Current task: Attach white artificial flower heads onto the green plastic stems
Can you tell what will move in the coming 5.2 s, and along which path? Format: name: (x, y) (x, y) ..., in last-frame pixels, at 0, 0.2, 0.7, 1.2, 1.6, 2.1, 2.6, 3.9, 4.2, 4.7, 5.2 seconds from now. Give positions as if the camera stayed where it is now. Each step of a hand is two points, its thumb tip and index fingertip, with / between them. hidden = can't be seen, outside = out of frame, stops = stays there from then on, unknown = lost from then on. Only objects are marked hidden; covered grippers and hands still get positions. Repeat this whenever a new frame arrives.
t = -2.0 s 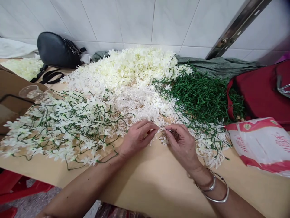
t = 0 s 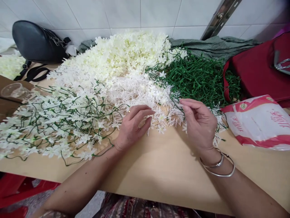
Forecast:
white flower head with stamens: (181, 104) (187, 106) (176, 110) (172, 114) (166, 117) (166, 117) (168, 116) (180, 112) (182, 110) (170, 115) (166, 118)
left hand: (149, 117)/(155, 114) (159, 119)/(162, 116) (158, 113)/(161, 112) (162, 113)/(160, 112) (162, 110)/(157, 112) (168, 116)/(165, 117) (171, 119)/(169, 118) (160, 116)/(161, 116) (160, 114)/(161, 112) (155, 96)/(155, 96) (159, 105)/(159, 103)
right hand: (183, 107)/(180, 105) (190, 103)/(189, 100) (177, 110)/(177, 107) (174, 112)/(177, 110) (167, 119)/(170, 120) (166, 120)/(169, 121) (168, 117)/(172, 119) (180, 108)/(183, 109) (180, 108)/(183, 109) (171, 115)/(171, 115) (166, 118)/(167, 119)

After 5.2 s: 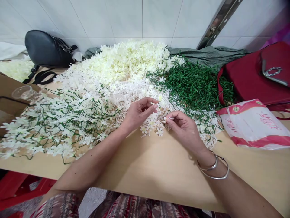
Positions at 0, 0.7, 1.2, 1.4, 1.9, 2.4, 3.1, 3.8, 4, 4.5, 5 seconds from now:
green plastic stem: hidden (170, 112) (170, 112) (170, 112) (170, 112) (175, 111) (156, 131) (149, 136) (149, 138) stops
white flower head with stamens: (166, 119) (177, 111) (180, 109) (180, 109) (180, 109) (183, 109) (175, 117) (168, 121) (167, 122) (166, 122) (164, 121)
left hand: (159, 106)/(159, 105) (162, 114)/(162, 110) (162, 109)/(160, 107) (163, 109)/(161, 108) (160, 111)/(164, 113) (172, 110)/(170, 110) (163, 116)/(164, 117) (165, 120)/(164, 122) (165, 121)/(163, 124) (166, 122)/(163, 126) (166, 123)/(163, 126)
right hand: (165, 119)/(166, 120) (178, 110)/(179, 109) (181, 109)/(183, 108) (180, 109)/(182, 108) (181, 109)/(183, 108) (183, 108)/(186, 107) (173, 117)/(175, 114) (167, 121)/(169, 120) (165, 122)/(169, 121) (164, 124)/(168, 123) (163, 124)/(167, 124)

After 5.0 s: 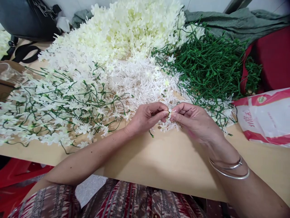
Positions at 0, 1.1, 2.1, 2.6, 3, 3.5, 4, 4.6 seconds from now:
green plastic stem: (150, 131) (152, 127) (150, 126) (160, 104) (157, 130) (158, 126) (159, 126) (155, 124)
white flower head with stamens: (170, 111) hidden hidden (178, 108) (174, 109) (171, 109) (172, 109) (178, 108)
left hand: (173, 114)/(168, 117) (168, 103)/(161, 107) (162, 100)/(160, 101) (167, 107)/(166, 100) (178, 113)/(171, 110) (171, 114)/(167, 106) (175, 117)/(166, 111) (163, 103)/(169, 106)
right hand: (168, 115)/(172, 115) (184, 106)/(183, 93) (173, 109)/(171, 110) (182, 105)/(181, 106) (175, 114)/(173, 115) (172, 116)/(169, 116) (172, 115)/(177, 112) (176, 109)/(179, 109)

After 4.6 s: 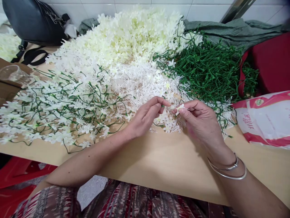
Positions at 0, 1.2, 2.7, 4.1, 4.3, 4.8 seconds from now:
green plastic stem: (157, 124) (160, 125) (154, 133) (157, 132) stops
white flower head with stamens: (179, 109) (176, 111) (175, 111) (174, 112) stops
left hand: (164, 104)/(170, 107) (178, 116)/(172, 114) (172, 116)/(169, 119) (173, 116)/(169, 119) (171, 116)/(169, 119) (170, 116)/(168, 120)
right hand: (177, 109)/(180, 110) (175, 110)/(176, 113) (171, 113)/(176, 114) (173, 114)/(175, 112) (170, 114)/(174, 114) (167, 114)/(172, 116)

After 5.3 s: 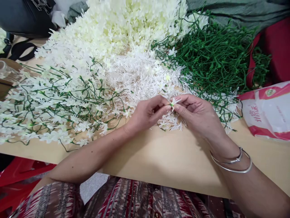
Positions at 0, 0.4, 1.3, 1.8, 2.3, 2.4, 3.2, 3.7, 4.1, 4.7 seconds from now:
green plastic stem: (169, 105) (145, 128) (140, 132) (140, 132) (140, 132) (140, 132) (140, 132) (140, 132) (141, 132) (157, 132)
white flower head with stamens: (173, 104) (168, 99) (156, 144) (156, 144) (156, 144) (156, 144) (156, 144) (156, 144) (156, 144) (150, 117)
white artificial flower head: hidden hidden (153, 93) (166, 99) (173, 104) (173, 103) (176, 104) (186, 101) (182, 103) (183, 101)
left hand: (175, 107)/(167, 110) (170, 106)/(163, 110) (158, 94)/(160, 89) (166, 99)/(165, 97) (179, 105)/(173, 103) (179, 107)/(172, 104) (173, 109)/(173, 109) (162, 111)/(165, 114) (129, 138)/(133, 147) (161, 144)/(156, 142)
right hand: (171, 106)/(173, 104) (165, 125)/(162, 125) (157, 124)/(159, 124) (180, 102)/(180, 98) (176, 106)/(176, 107) (175, 107)/(175, 107) (176, 107)/(176, 106) (185, 99)/(189, 99) (180, 103)/(183, 103) (180, 102)/(185, 101)

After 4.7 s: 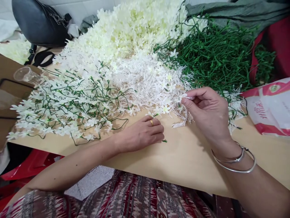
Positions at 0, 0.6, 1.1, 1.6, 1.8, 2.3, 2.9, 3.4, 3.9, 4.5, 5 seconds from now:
green plastic stem: (159, 128) (170, 107) (165, 107) (165, 108) (164, 109) (163, 107) (164, 105) (162, 104) (148, 92) hidden hidden
white artificial flower head: (184, 97) (184, 97) (174, 106) (170, 108) (169, 109) (167, 107) (169, 107) (166, 107) (154, 89) hidden hidden
white star-shaped flower: hidden hidden hidden hidden hidden hidden hidden hidden (152, 122) (152, 122) (157, 118)
left hand: (163, 140)/(159, 139) (171, 113)/(170, 114) (166, 106)/(163, 109) (169, 108)/(163, 112) (168, 108)/(163, 112) (167, 106)/(163, 110) (168, 108)/(164, 111) (167, 107)/(164, 111) (151, 92)/(150, 93) (134, 93)/(127, 72) (157, 122)/(151, 119)
right hand: (180, 98)/(185, 98) (181, 99)/(185, 97) (170, 107)/(174, 105) (166, 110)/(170, 109) (165, 110)/(168, 109) (164, 107)/(167, 108) (165, 107)/(169, 108) (163, 108)/(167, 109) (174, 104)/(173, 98) (166, 110)/(163, 107) (183, 98)/(179, 99)

